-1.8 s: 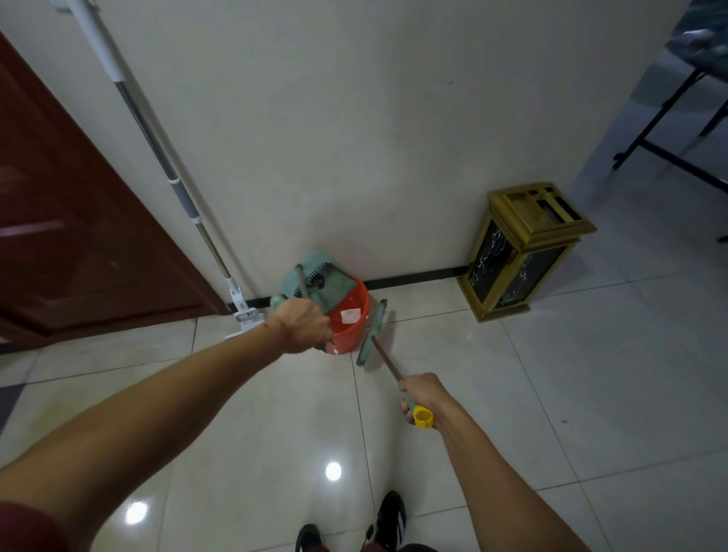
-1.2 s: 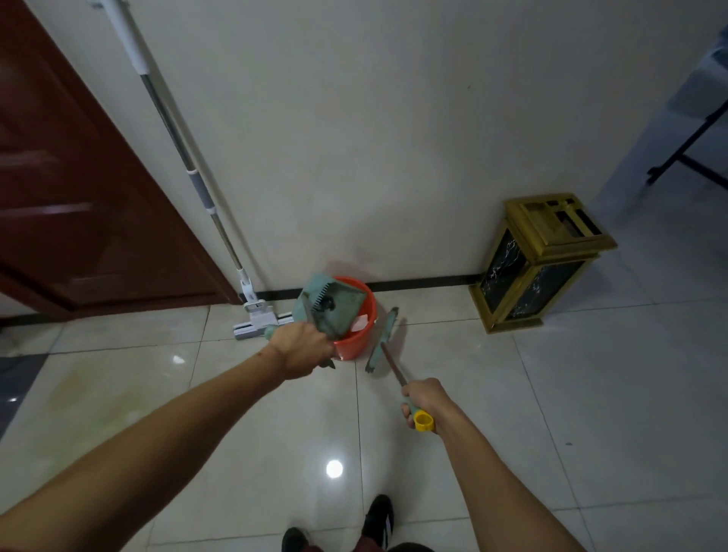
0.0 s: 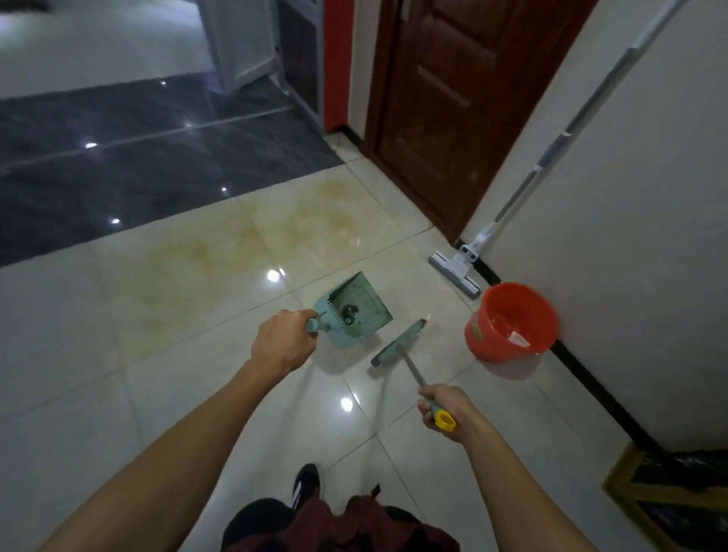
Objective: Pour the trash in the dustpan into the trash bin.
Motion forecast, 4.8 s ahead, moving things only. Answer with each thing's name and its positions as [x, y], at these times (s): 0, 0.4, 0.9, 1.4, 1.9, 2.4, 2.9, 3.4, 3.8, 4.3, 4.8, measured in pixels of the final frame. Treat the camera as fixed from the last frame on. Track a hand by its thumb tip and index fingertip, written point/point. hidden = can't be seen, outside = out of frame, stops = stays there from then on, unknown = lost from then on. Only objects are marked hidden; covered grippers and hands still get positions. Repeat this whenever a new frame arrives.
green long-handled dustpan: [351, 311] [237, 383] [83, 458] outside [99, 478] [194, 460] [211, 522] [220, 498] [222, 420] [181, 405] [193, 371]
green broom with yellow handle tip: [412, 368] [332, 383] [209, 402] [90, 458] [200, 409] [284, 382] [297, 416] [317, 381] [288, 352] [290, 382] [315, 361]
left hand: [310, 328]/[316, 324] [191, 436]/[197, 432] [18, 525]/[23, 524] outside [54, 537]/[57, 536] [149, 519]/[153, 522] outside [182, 546]/outside [168, 471]/[169, 482] [145, 429]/[152, 425] [162, 382]/[165, 380]
right hand: [421, 399]/[420, 400] [352, 414]/[350, 417] [245, 426]/[243, 427] [145, 463]/[145, 467] [250, 407]/[249, 406] [336, 386]/[334, 386] [352, 404]/[348, 407] [364, 390]/[363, 390] [325, 366]/[320, 370] [322, 418]/[318, 414] [331, 417]/[339, 401]

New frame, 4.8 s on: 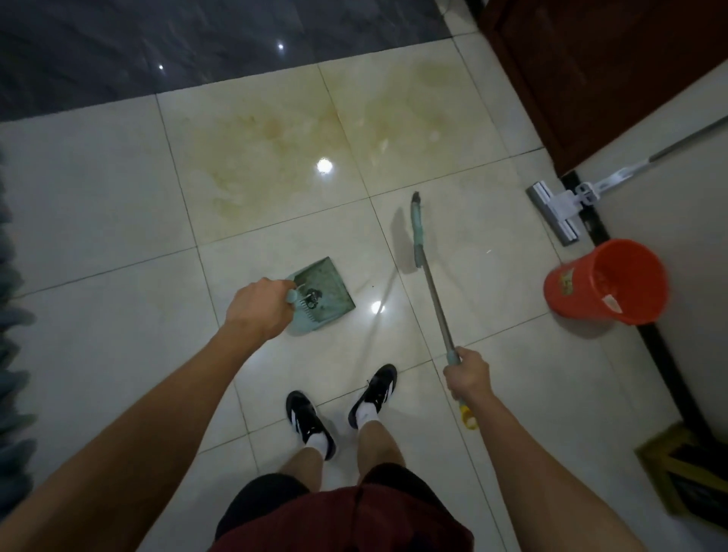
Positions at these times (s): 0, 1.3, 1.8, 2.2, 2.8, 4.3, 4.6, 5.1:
green long-handled dustpan: [318, 296] [302, 297] [299, 304] [284, 313] [250, 331] outside outside outside
green broom with yellow handle tip: [437, 305] [403, 297] [377, 332] [343, 323] [320, 349] [697, 446] [721, 437] [702, 418]
left hand: [288, 302]/[290, 299] [276, 293]/[276, 288] [281, 303]/[279, 296] [261, 313]/[258, 308] [218, 335]/[221, 335] outside outside outside
right hand: [453, 371]/[457, 353] [433, 367]/[435, 351] [412, 380]/[407, 376] [405, 386]/[396, 374] [370, 406]/[365, 400] [684, 472]/[673, 465] [709, 455]/[704, 450] [700, 439]/[684, 432]

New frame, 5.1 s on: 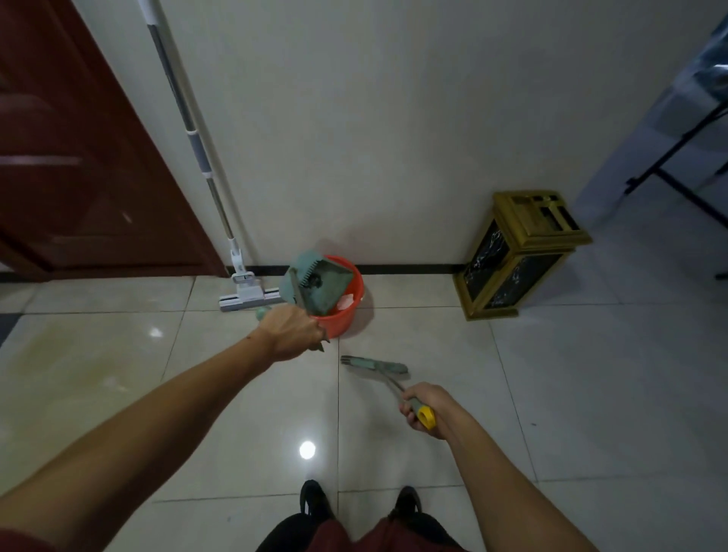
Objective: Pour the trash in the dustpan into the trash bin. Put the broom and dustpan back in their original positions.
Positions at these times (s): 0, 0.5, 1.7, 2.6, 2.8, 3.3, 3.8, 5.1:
green long-handled dustpan: [317, 283] [314, 268] [362, 283] [404, 297] [402, 290] [401, 284] [398, 293] [402, 293]
green broom with yellow handle tip: [394, 382] [404, 377] [452, 379] [506, 309] [493, 284] [459, 233] [448, 227] [435, 229]
left hand: [313, 336]/[319, 327] [339, 338]/[341, 331] [350, 330]/[348, 313] [422, 271]/[421, 273] [417, 251]/[417, 252] [403, 228]/[407, 228] [417, 232]/[414, 233] [421, 243]/[439, 235]
right hand: [405, 400]/[404, 397] [420, 397]/[414, 396] [484, 430]/[483, 432] [529, 329]/[529, 333] [513, 300]/[514, 307] [475, 236]/[476, 244] [461, 224]/[462, 229] [447, 208]/[443, 218]

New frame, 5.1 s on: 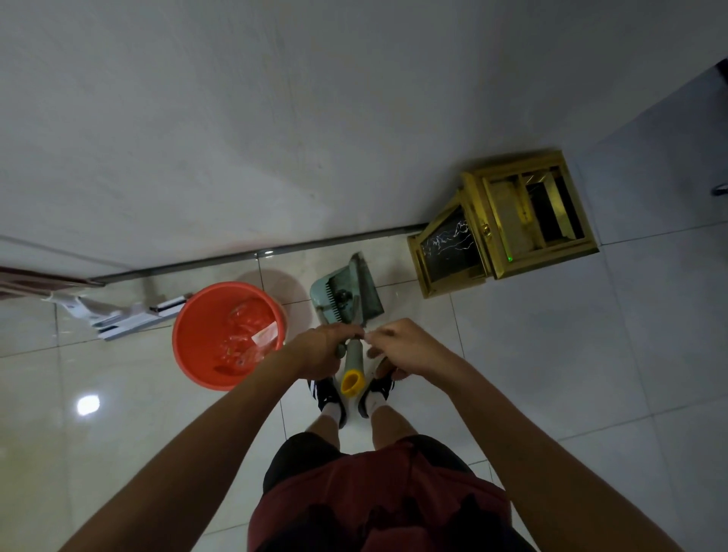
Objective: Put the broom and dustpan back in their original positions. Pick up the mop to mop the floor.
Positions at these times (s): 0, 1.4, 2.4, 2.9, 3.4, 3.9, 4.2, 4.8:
green long-handled dustpan: [339, 298] [332, 286] [323, 294] stops
green broom with yellow handle tip: [357, 324] [329, 278] [291, 298] stops
white sponge mop with metal pole: [51, 297] [51, 297] [51, 297] [51, 297] [51, 297] [51, 297] [51, 297] [17, 239]
left hand: [336, 357]/[366, 333] [328, 286]/[325, 287] [277, 356]/[272, 345] [60, 548]/[56, 521] outside outside outside outside
right hand: [369, 333]/[366, 341] [408, 303]/[411, 292] [367, 372]/[367, 359] [178, 479]/[199, 449] [25, 447]/[34, 425] outside outside outside

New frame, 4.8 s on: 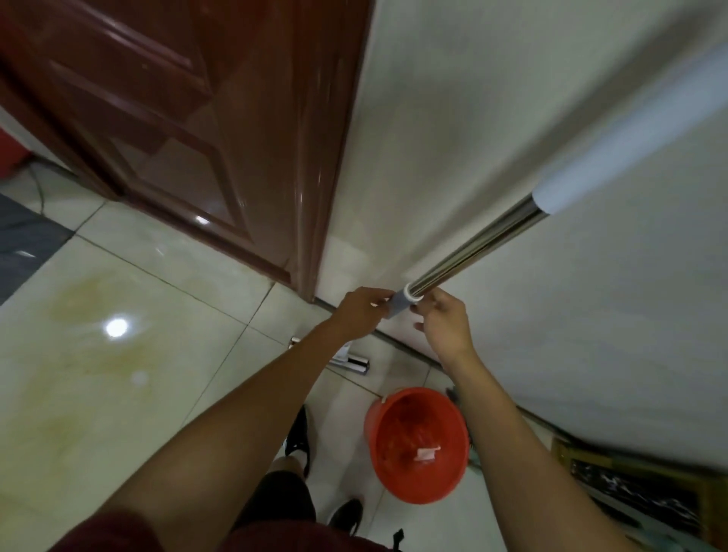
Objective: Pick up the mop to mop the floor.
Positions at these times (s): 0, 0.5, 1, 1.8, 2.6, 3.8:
white sponge mop with metal pole: [400, 300] [401, 464] outside outside outside outside
left hand: [385, 305]/[389, 295] [383, 463]/[393, 441] outside/[370, 542] outside outside outside
right hand: [419, 308]/[406, 293] [426, 494]/[418, 488] outside outside outside outside

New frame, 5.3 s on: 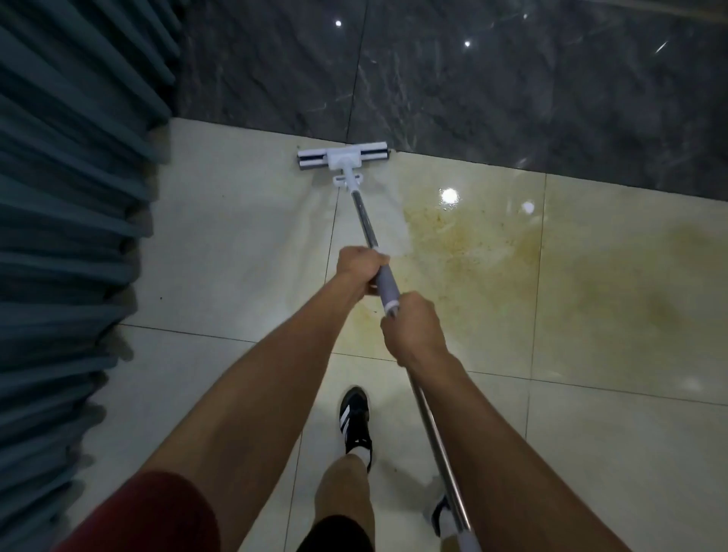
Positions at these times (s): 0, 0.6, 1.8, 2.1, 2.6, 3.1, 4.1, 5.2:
white sponge mop with metal pole: [386, 285] [402, 329] [532, 393] [514, 290] [536, 347] outside [613, 362] outside
left hand: [390, 260]/[385, 262] [402, 301]/[396, 299] [525, 373]/[521, 368] [509, 276]/[501, 272] [525, 328]/[521, 327] [584, 523]/[580, 517] [608, 350]/[598, 339] [619, 534]/[624, 537]
right hand: [392, 318]/[392, 318] [415, 391]/[405, 378] [555, 461]/[542, 436] [533, 337]/[521, 322] [559, 411]/[544, 390] outside [624, 415]/[613, 395] outside

